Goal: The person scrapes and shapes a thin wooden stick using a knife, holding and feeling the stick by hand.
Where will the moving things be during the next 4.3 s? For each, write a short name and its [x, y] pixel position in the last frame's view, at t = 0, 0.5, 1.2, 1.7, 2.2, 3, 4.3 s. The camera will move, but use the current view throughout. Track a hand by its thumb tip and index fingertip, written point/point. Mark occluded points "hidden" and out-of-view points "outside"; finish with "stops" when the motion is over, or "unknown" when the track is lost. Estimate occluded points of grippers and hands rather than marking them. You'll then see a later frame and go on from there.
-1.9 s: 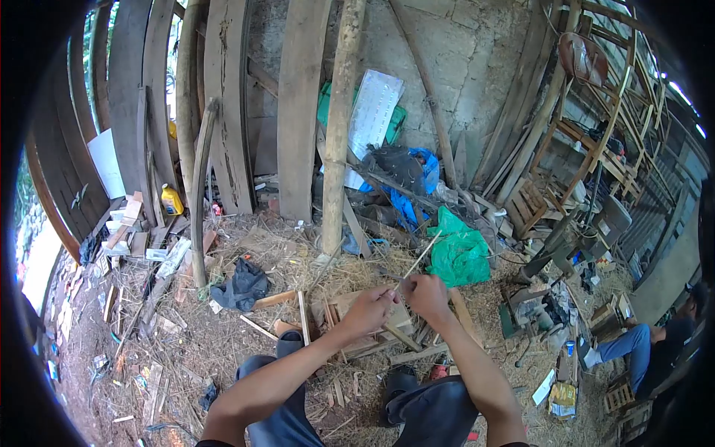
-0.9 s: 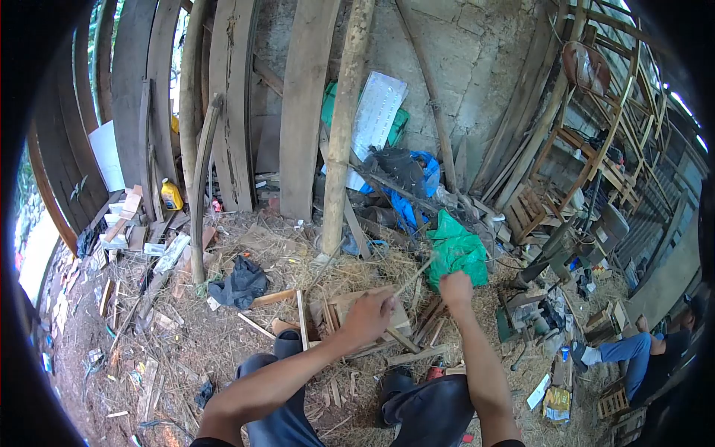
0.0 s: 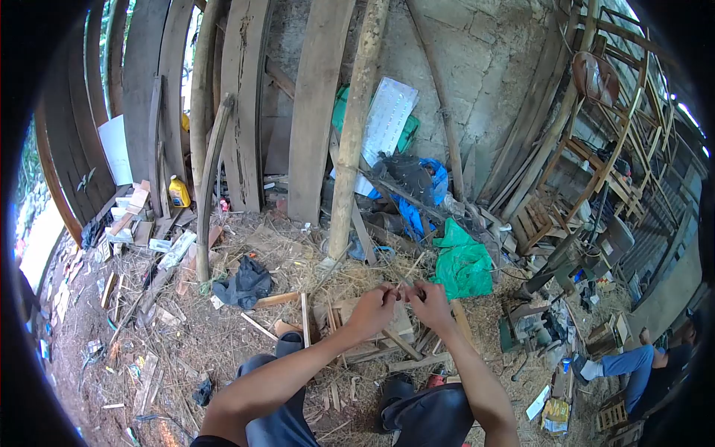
thin wooden stick: [409, 274] [412, 269] [408, 282] [412, 283] [420, 278] [417, 291] [419, 254]
knife: [404, 287] [418, 278] [408, 286] [464, 268] [471, 260] [433, 257] [443, 266]
left hand: [394, 293]/[395, 297] [400, 287]/[401, 297] [395, 296]/[396, 299] [394, 298]/[393, 296] [390, 298]/[390, 299] [404, 310]/[405, 310] [398, 286]/[402, 290]
right hand: [407, 288]/[410, 293] [434, 286]/[434, 282] [424, 292]/[425, 289] [448, 278]/[442, 287] [453, 266]/[444, 279] [447, 279]/[449, 284] [437, 286]/[440, 297]

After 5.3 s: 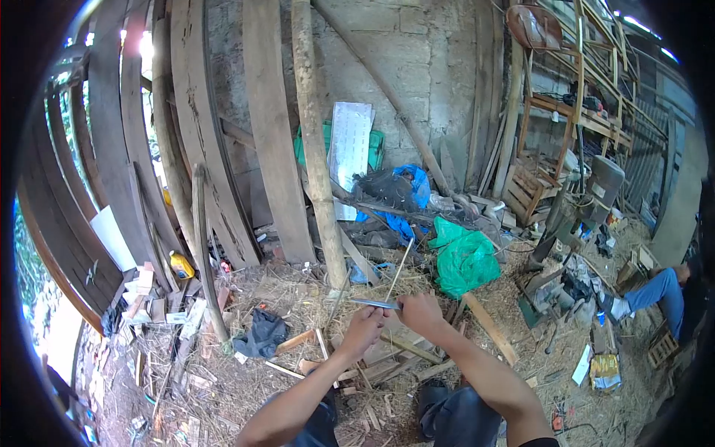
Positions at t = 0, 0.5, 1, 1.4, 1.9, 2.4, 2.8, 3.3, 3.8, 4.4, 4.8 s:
thin wooden stick: [398, 275] [405, 277] [408, 286] [401, 285] [404, 295] [405, 282] [403, 298] [394, 296] [396, 278] [395, 276] [403, 287]
knife: [381, 304] [385, 303] [394, 294] [453, 275] [441, 271] [403, 289] [424, 285] [419, 280] [451, 259] [394, 300] [444, 272]
left hand: [382, 308]/[387, 316] [383, 312]/[385, 318] [387, 318]/[388, 321] [378, 317]/[378, 318] [384, 319]/[384, 318] [388, 313]/[386, 312] [388, 323]/[386, 323] [380, 320]/[381, 318] [374, 313]/[373, 312] [379, 307]/[380, 308] [385, 316]/[386, 316]
right hand: [401, 307]/[404, 308] [407, 302]/[413, 304] [412, 298]/[420, 300] [456, 283]/[460, 286] [446, 279]/[451, 284] [424, 289]/[423, 288] [432, 297]/[442, 302] [430, 289]/[435, 291] [438, 275]/[438, 286] [400, 300]/[407, 303] [447, 287]/[454, 294]

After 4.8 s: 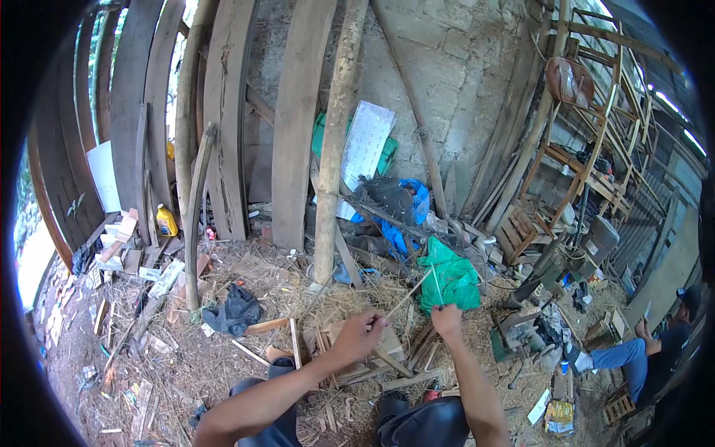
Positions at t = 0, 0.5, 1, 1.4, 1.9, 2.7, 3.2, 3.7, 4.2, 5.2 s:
thin wooden stick: [407, 296] [397, 293] [393, 299] [403, 305] [394, 294] [400, 288] [390, 287] [398, 286] [403, 287] [396, 298]
knife: [438, 291] [387, 303] [411, 298] [440, 308] [390, 295] [383, 302] [433, 293] [385, 303] [414, 296] [407, 287]
left hand: [383, 321]/[383, 321] [379, 315]/[375, 315] [374, 321]/[371, 320] [377, 324]/[374, 321] [374, 317]/[370, 314] [385, 311]/[380, 313] [370, 310]/[363, 312] [378, 311]/[378, 315] [381, 312]/[384, 319] [382, 319]/[376, 319]
right hand: [438, 305]/[442, 313] [406, 308]/[406, 308] [411, 311]/[420, 314] [441, 317]/[445, 318] [405, 306]/[407, 307] [403, 305]/[403, 306] [441, 311]/[446, 317] [401, 306]/[403, 305] [420, 306]/[423, 313] [420, 301]/[426, 304]

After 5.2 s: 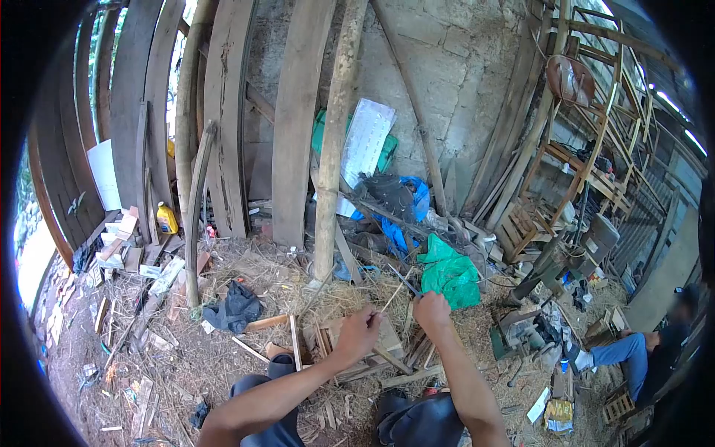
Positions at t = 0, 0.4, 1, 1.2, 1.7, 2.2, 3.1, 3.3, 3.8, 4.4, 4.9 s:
thin wooden stick: [394, 294] [396, 300] [406, 301] [403, 306] [405, 306] [396, 289] [394, 300] [394, 309] [391, 308] [403, 299] [399, 298]
knife: [407, 284] [409, 288] [398, 299] [414, 293] [432, 298] [371, 301] [392, 299] [413, 297] [410, 297] [446, 318] [395, 300]
right hand: [419, 298]/[425, 301] [422, 300]/[426, 300] [416, 304]/[418, 306] [431, 302]/[433, 305] [441, 307]/[445, 312] [390, 307]/[390, 306] [402, 307]/[408, 308] [426, 305]/[433, 308] [419, 304]/[425, 308] [451, 317]/[457, 322] [413, 304]/[416, 303]

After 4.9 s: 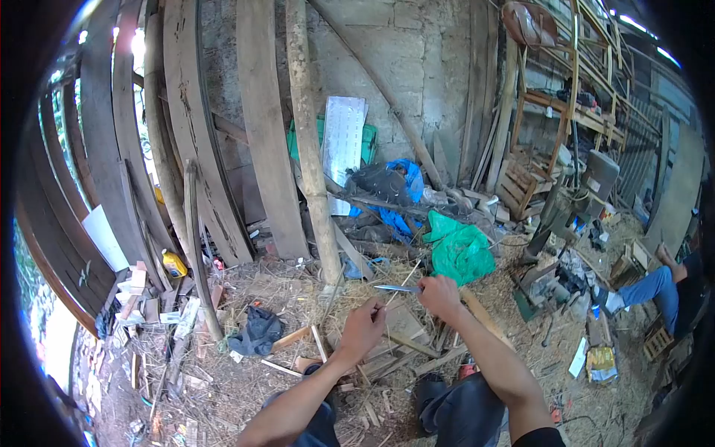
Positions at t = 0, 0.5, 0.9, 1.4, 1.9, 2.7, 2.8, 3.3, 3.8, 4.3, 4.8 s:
thin wooden stick: [400, 287] [396, 282] [410, 291] [401, 289] [400, 298] [403, 299] [402, 297] [409, 289] [405, 286] [400, 289] [406, 273]
knife: [401, 288] [427, 279] [442, 286] [425, 282] [421, 280] [427, 284] [423, 283] [460, 281] [402, 281] [426, 278] [430, 270]
right hand: [420, 289]/[423, 287] [431, 285]/[434, 285] [446, 287]/[456, 289] [430, 288]/[436, 288] [426, 288]/[432, 290] [441, 290]/[446, 292] [435, 290]/[445, 291] [469, 294]/[473, 296] [422, 286]/[425, 285] [433, 286]/[439, 289] [431, 275]/[435, 281]

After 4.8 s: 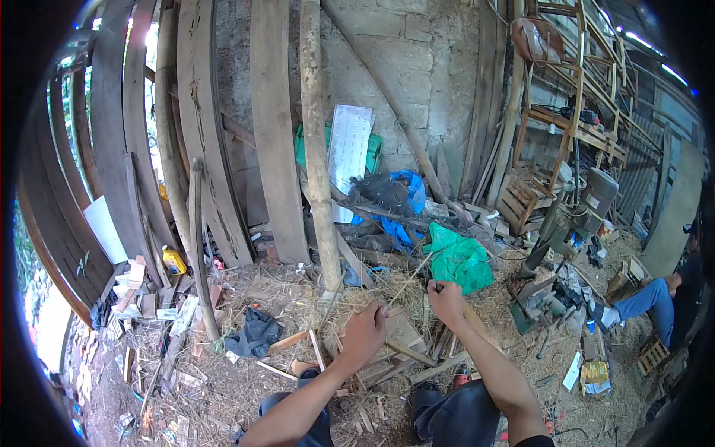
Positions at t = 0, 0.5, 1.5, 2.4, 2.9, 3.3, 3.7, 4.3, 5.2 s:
thin wooden stick: [409, 280] [402, 283] [409, 285] [408, 288] [388, 292] [395, 300] [385, 293] [394, 295] [387, 289]
knife: [431, 279] [388, 301] [452, 255] [437, 257] [414, 265] [390, 301] [425, 281] [440, 280] [426, 279]
right hand: [432, 284]/[436, 290] [406, 299]/[408, 299] [434, 269]/[426, 276] [418, 277]/[417, 283] [399, 290]/[404, 297] [408, 303]/[408, 302] [440, 296]/[447, 299] [444, 287]/[450, 292] [435, 292]/[437, 295]

